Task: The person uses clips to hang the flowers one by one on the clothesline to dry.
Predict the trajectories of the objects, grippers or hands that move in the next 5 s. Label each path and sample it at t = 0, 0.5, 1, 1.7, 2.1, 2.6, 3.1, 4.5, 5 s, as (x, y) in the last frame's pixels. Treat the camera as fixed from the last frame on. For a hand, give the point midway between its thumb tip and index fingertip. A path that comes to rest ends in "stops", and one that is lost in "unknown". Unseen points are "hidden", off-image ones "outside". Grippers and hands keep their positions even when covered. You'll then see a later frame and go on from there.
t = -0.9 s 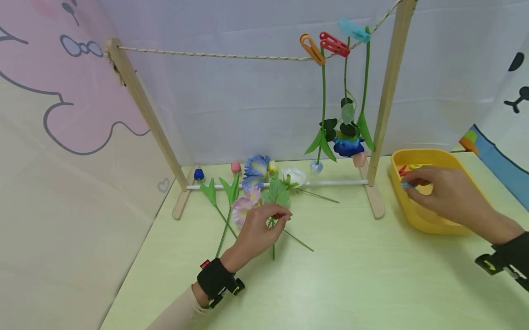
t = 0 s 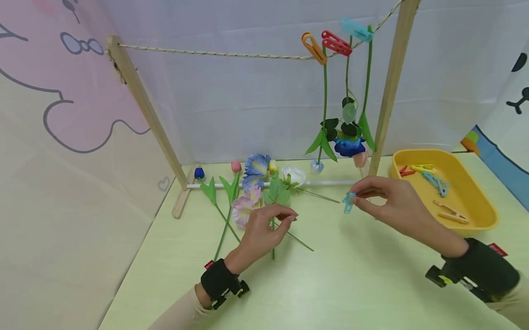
turquoise clothespin: (349, 203) (311, 207) (297, 208) (270, 198) (267, 197) (253, 173) (266, 115) (293, 47) (300, 52)
white rose: (294, 182) (294, 182) (294, 182) (294, 182) (299, 181) (289, 198) (300, 149) (301, 129) (303, 130)
left hand: (294, 218) (305, 219) (286, 210) (260, 200) (257, 199) (243, 175) (255, 114) (289, 38) (294, 42)
right hand: (351, 198) (319, 203) (308, 209) (281, 208) (281, 213) (285, 189) (295, 132) (302, 105) (303, 104)

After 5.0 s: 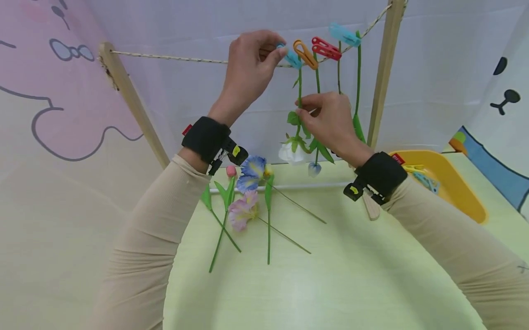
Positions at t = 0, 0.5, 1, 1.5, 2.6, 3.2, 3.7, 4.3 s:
beige clothespin: (438, 211) (438, 211) (438, 211) (438, 211) (438, 211) (438, 215) (434, 212) (436, 197)
left hand: (285, 48) (286, 50) (283, 48) (255, 71) (251, 192) (256, 210) (258, 216) (263, 220)
right hand: (296, 107) (295, 108) (299, 110) (344, 126) (435, 205) (437, 218) (435, 217) (439, 204)

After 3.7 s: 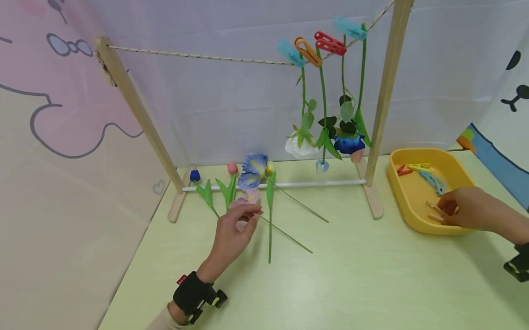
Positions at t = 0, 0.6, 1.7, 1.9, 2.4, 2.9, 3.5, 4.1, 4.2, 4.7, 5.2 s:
beige clothespin: (438, 214) (442, 198) (333, 225) (322, 233) (308, 237) (295, 230) (275, 222) (266, 218) (263, 217) (256, 211) (242, 189)
blue iris: (255, 170) (255, 170) (255, 170) (255, 170) (255, 170) (255, 170) (255, 170) (255, 170) (255, 170) (253, 172) (267, 197)
left hand: (259, 214) (263, 218) (302, 236) (305, 240) (303, 239) (290, 233) (270, 224) (261, 220) (259, 219) (251, 213) (237, 190)
right hand: (439, 217) (443, 204) (335, 228) (323, 236) (313, 242) (321, 220) (315, 212) (307, 216) (305, 217) (294, 199) (294, 168)

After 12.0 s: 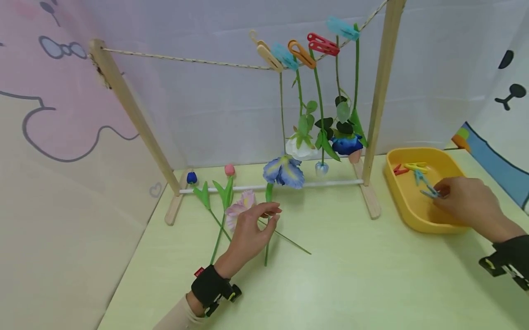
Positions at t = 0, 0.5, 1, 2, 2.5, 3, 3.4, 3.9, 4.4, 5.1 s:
pale blue clothespin: (430, 191) (396, 190) (342, 211) (290, 219) (261, 213) (244, 209) (239, 206) (231, 191) (223, 155) (239, 88)
yellow tulip: (269, 194) (269, 194) (269, 194) (269, 194) (269, 194) (269, 194) (269, 198) (245, 220) (256, 182) (263, 161)
left hand: (278, 212) (289, 217) (302, 226) (288, 220) (259, 215) (239, 210) (234, 206) (225, 193) (213, 156) (228, 82)
right hand: (434, 198) (398, 195) (342, 216) (301, 226) (286, 232) (266, 238) (268, 237) (252, 214) (243, 159) (259, 102)

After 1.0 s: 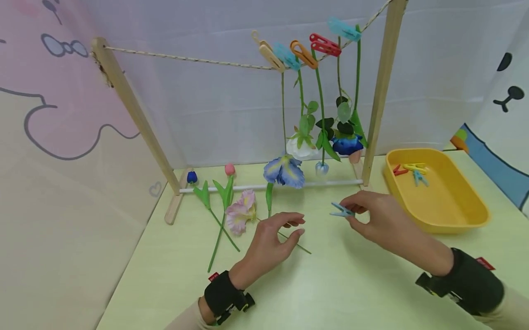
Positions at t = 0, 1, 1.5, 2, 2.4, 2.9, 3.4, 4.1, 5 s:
pale blue clothespin: (342, 211) (291, 219) (262, 213) (244, 208) (240, 205) (232, 191) (225, 154) (241, 88) (256, 62)
yellow tulip: (269, 195) (269, 195) (269, 195) (269, 195) (269, 197) (247, 219) (258, 181) (265, 161) (272, 145)
left hand: (302, 225) (288, 220) (259, 214) (240, 209) (235, 205) (226, 193) (215, 155) (231, 81) (248, 50)
right hand: (343, 215) (302, 225) (286, 231) (267, 238) (268, 236) (253, 213) (244, 158) (261, 102) (264, 86)

